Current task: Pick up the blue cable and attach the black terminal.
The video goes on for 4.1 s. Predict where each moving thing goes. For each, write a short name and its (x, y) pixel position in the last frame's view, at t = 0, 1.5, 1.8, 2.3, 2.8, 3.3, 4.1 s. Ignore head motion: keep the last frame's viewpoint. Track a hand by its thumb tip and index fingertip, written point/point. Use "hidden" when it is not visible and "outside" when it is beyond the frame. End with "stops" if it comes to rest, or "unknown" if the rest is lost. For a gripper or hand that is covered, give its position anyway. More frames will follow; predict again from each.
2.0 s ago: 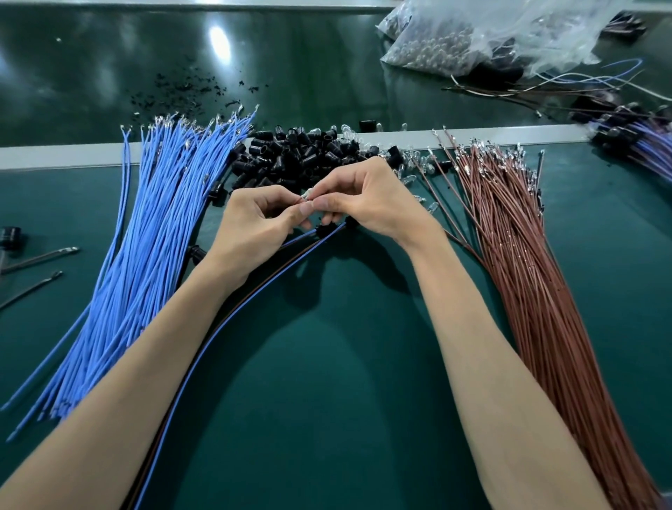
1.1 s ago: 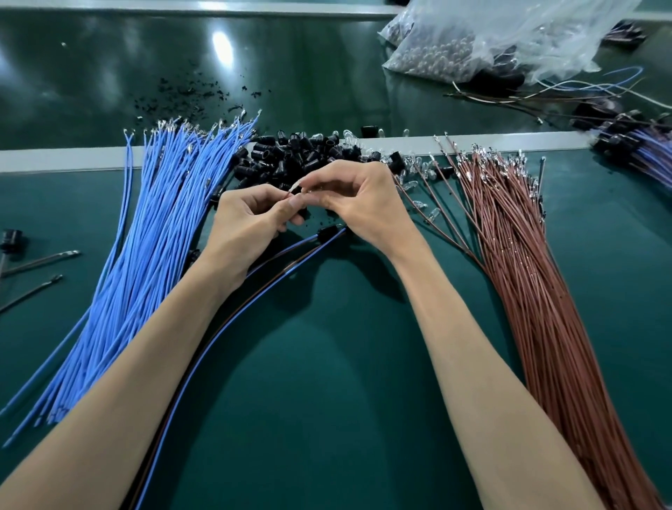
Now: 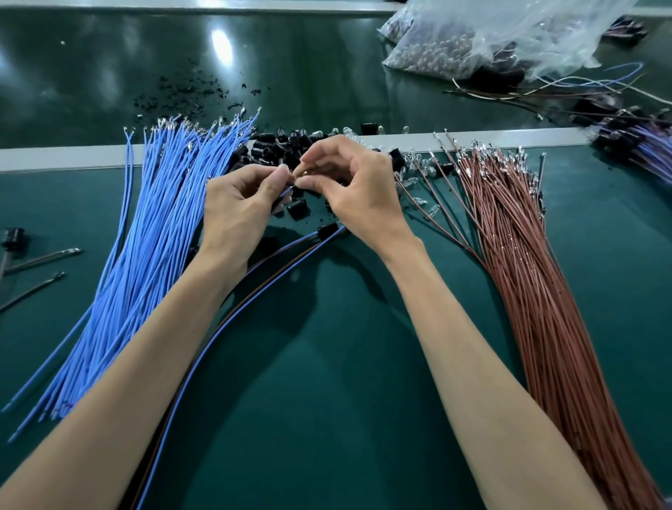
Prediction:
blue and brown cable pair with black terminal: (288, 190) (286, 206) (291, 210) (215, 297) (217, 296) (219, 300) (190, 302)
left hand: (285, 169)/(295, 177) (295, 186)/(303, 202) (300, 192)/(302, 211) (301, 202)/(302, 211) (284, 197)/(293, 214) (292, 188)/(299, 210) (291, 202)/(291, 230)
right hand: (305, 184)/(308, 165) (307, 196)/(307, 179) (310, 205)/(310, 188) (312, 189)/(308, 175) (317, 187)/(317, 172) (311, 188)/(313, 173) (288, 216)/(286, 209)

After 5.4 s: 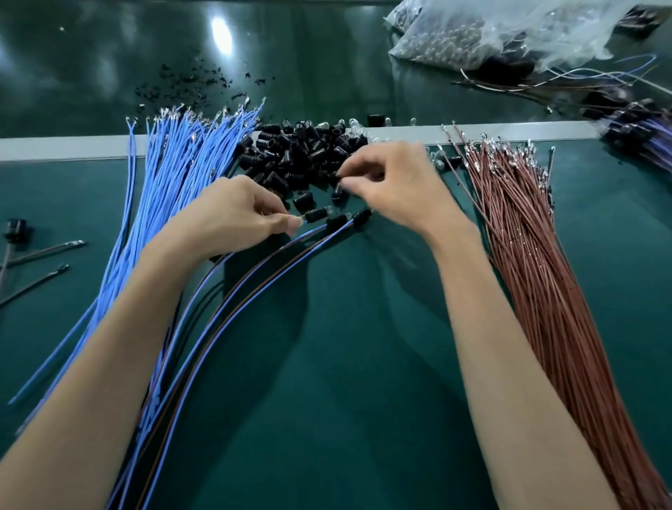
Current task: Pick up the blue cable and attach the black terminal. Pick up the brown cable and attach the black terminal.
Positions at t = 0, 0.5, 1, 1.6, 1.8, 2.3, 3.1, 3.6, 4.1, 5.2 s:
blue and brown cable pair with black terminal: (189, 303) (214, 302) stops
black terminal sleeve: hidden hidden (302, 198) (372, 229) (352, 211) (301, 158) (292, 172) (302, 181) (302, 183) (306, 179)
brown cable: hidden hidden (446, 209) (358, 189) (336, 185) (287, 212) (413, 99) (411, 99) (389, 105) (348, 137)
left hand: (304, 215)/(293, 228) (335, 206)/(331, 178) (321, 198)/(321, 189) (366, 227)/(382, 230) (348, 208)/(360, 218) (298, 156)/(310, 163) (298, 181)/(295, 167) (309, 190)/(305, 177) (310, 190)/(306, 182) (316, 183)/(315, 178)
right hand: (346, 185)/(336, 177) (368, 187)/(374, 180) (427, 206)/(441, 196) (365, 113)/(366, 121) (365, 127)/(363, 132) (290, 229)/(286, 232) (351, 136)/(359, 123) (348, 134)/(355, 124) (321, 153)/(324, 146) (311, 162)/(314, 173)

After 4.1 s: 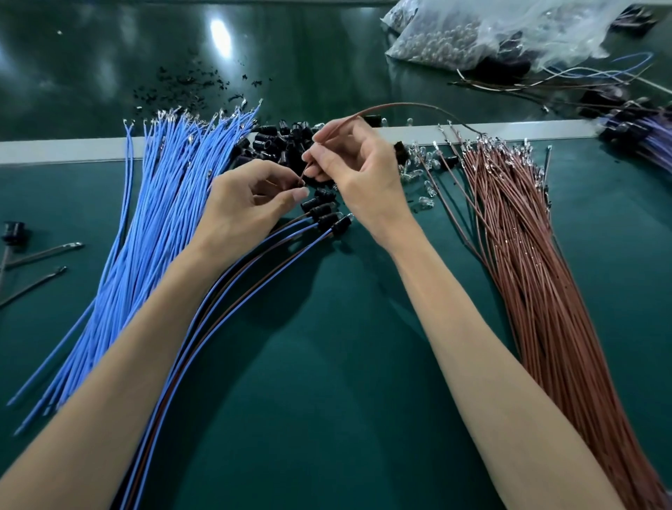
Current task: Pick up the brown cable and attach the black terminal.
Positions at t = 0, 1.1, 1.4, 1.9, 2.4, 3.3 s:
black terminal sleeve: (298, 184) (302, 180) (308, 185) (309, 189) (314, 195) (312, 201)
brown cable: (383, 105) (343, 138) (337, 149) (316, 182) (313, 193) (311, 202)
left hand: (306, 191)/(302, 183) (312, 183)/(310, 178) (317, 186)/(316, 182) (317, 186)/(312, 195) (325, 196)/(320, 201) (324, 204)/(317, 205)
right hand: (317, 154)/(320, 146) (306, 163)/(310, 173) (304, 167)/(313, 178) (341, 129)/(341, 139) (320, 155)/(327, 165) (313, 159)/(315, 166)

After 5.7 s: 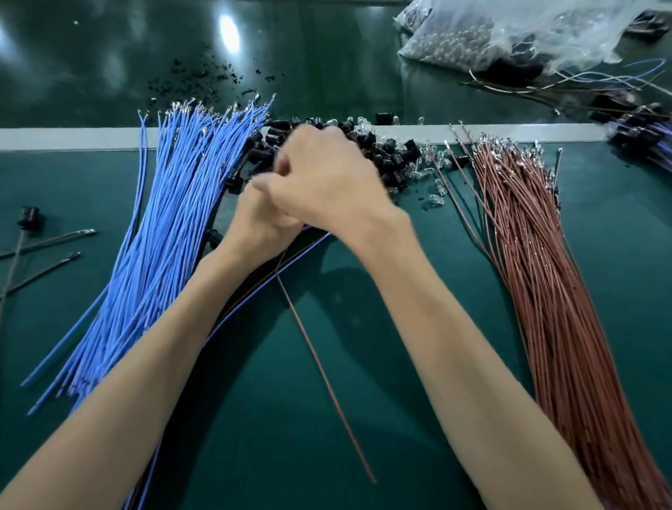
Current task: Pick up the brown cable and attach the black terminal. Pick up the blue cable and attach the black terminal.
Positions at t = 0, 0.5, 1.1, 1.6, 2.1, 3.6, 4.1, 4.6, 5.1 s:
black terminal sleeve: hidden hidden hidden (293, 173) (275, 164) (316, 185) (321, 187) (320, 184) (314, 181)
brown cable: hidden hidden (277, 331) (265, 307) (241, 291) (217, 319) (216, 323) (213, 329) (211, 334)
blue cable: hidden (196, 214) (304, 75) (391, 76) (443, 116) (445, 94) (432, 99) (422, 107) (417, 109)
right hand: (262, 178)/(285, 182) (204, 200)/(207, 199) (300, 81)/(296, 85) (390, 99)/(384, 107) (406, 128)/(411, 128) (368, 117)/(363, 131) (335, 149)/(341, 147) (328, 157)/(334, 155) (313, 174)/(320, 172)

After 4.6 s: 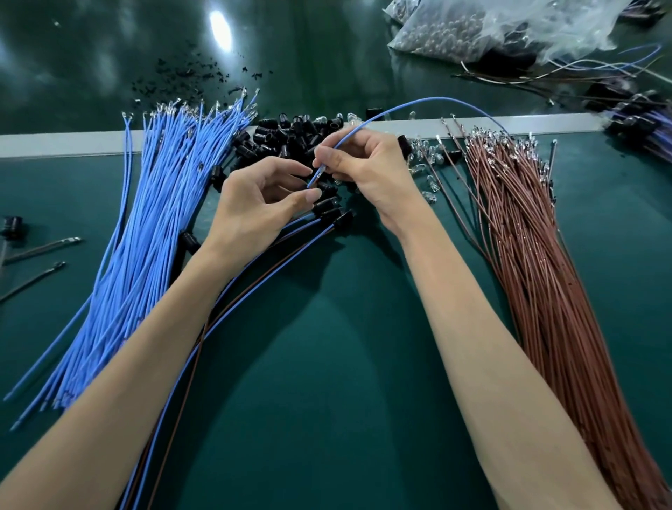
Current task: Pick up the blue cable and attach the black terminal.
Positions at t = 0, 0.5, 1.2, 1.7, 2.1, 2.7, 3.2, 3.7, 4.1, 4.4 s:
black terminal sleeve: (309, 184) (303, 181) (296, 182) (298, 183) (296, 179) (301, 180) stops
brown cable: (203, 336) (201, 342) (199, 347) (198, 348) (198, 348) (203, 336) (201, 331) (201, 331) (189, 377) (212, 312)
blue cable: (411, 102) (405, 104) (402, 102) (400, 104) (399, 103) (408, 89) (408, 93) (403, 103) (394, 109) (402, 100)
left hand: (318, 193)/(311, 173) (315, 188)/(305, 169) (313, 190)/(295, 165) (315, 195)/(298, 171) (311, 192)/(296, 168) (311, 187)/(303, 173) (307, 185)/(303, 171) (312, 184)/(302, 170) (317, 185)/(308, 174) (306, 181)/(313, 180)
right hand: (316, 156)/(322, 154) (301, 175)/(308, 172) (290, 177)/(298, 178) (292, 181)/(300, 180) (291, 178)/(299, 180) (300, 161)/(310, 164) (299, 168)/(304, 169) (299, 167)/(310, 165) (296, 165)/(308, 175) (311, 137)/(314, 157)

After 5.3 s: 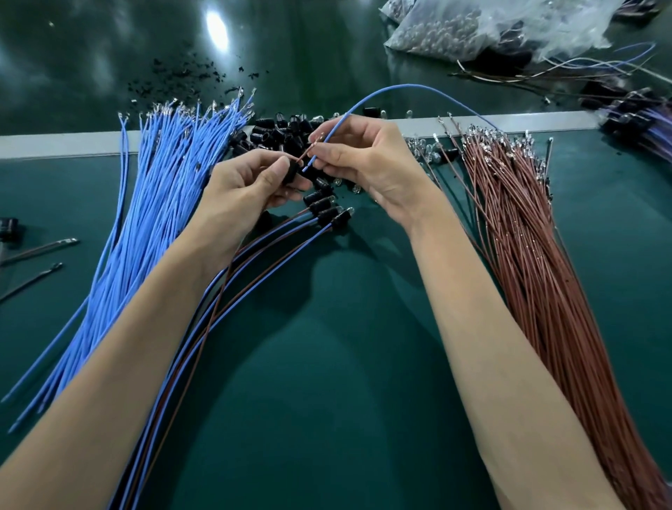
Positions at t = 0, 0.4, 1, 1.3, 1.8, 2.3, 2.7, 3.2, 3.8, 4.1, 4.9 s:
brown cable: (214, 312) (216, 312) (218, 311) (217, 313) (218, 312) (213, 308) (219, 307) (218, 310) (216, 310) (236, 305) (285, 306)
blue cable: (397, 86) (394, 89) (395, 88) (394, 95) (392, 102) (391, 97) (393, 88) (393, 97) (382, 93) (379, 72) (366, 135)
left hand: (285, 161)/(302, 165) (290, 162)/(304, 163) (300, 171)/(299, 163) (306, 177)/(301, 169) (304, 179)/(299, 171) (307, 178)/(302, 167) (300, 168)/(304, 166) (293, 166)/(305, 168) (297, 172)/(302, 155) (299, 156)/(312, 172) (293, 150)/(301, 158)
right hand: (313, 155)/(316, 143) (303, 155)/(306, 149) (303, 152)/(304, 150) (302, 166)/(305, 166) (295, 169)/(299, 169) (302, 165)/(304, 168) (304, 159)/(307, 160) (298, 162)/(304, 165) (295, 165)/(302, 170) (303, 139)/(310, 151) (294, 176)/(299, 185)

